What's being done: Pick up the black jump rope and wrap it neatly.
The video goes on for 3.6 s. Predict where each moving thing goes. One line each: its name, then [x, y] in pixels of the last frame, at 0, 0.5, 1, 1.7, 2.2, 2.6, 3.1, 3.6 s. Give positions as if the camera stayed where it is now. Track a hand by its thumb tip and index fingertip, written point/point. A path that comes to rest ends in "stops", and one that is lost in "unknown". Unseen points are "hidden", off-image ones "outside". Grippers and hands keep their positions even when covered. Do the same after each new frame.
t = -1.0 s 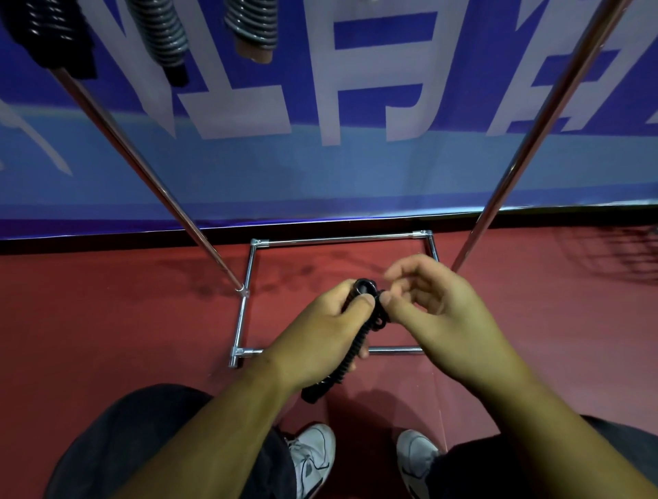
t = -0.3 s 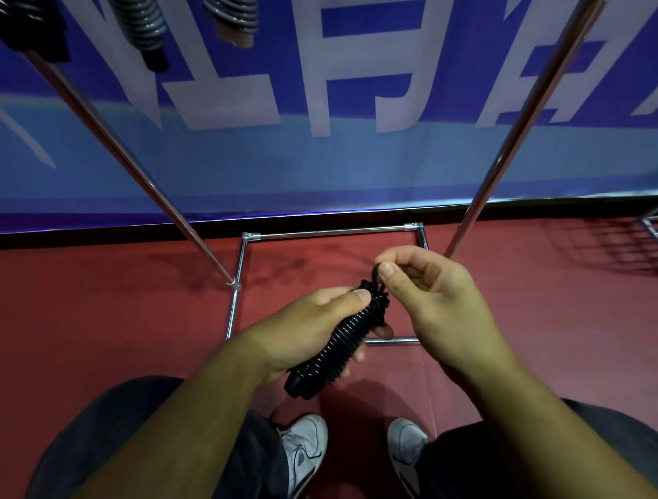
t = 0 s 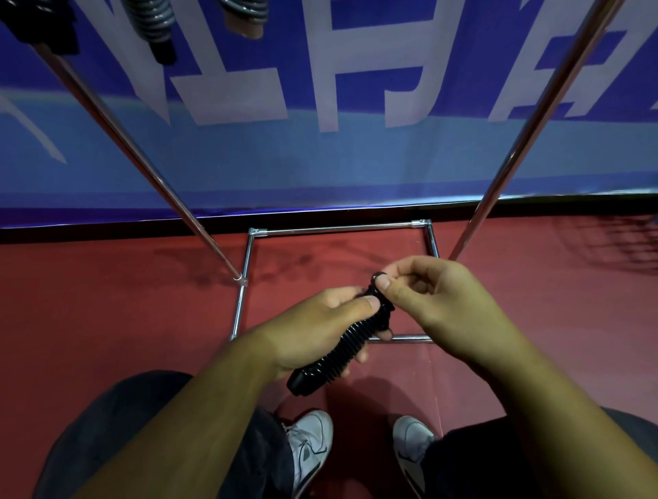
black coiled jump rope: [342, 341] [353, 344] [358, 342] [374, 346] [380, 295] [443, 220] hidden hidden
left hand: [378, 298]/[391, 313] [387, 303]/[399, 308] [392, 297]/[402, 305] [406, 308]/[411, 331] [403, 310]/[386, 287] [477, 254]/[469, 236] unknown
right hand: [377, 280]/[377, 286] [377, 274]/[379, 289] [396, 255]/[402, 283] [389, 252]/[398, 294] [409, 249]/[384, 239] [479, 138]/[480, 125] unknown

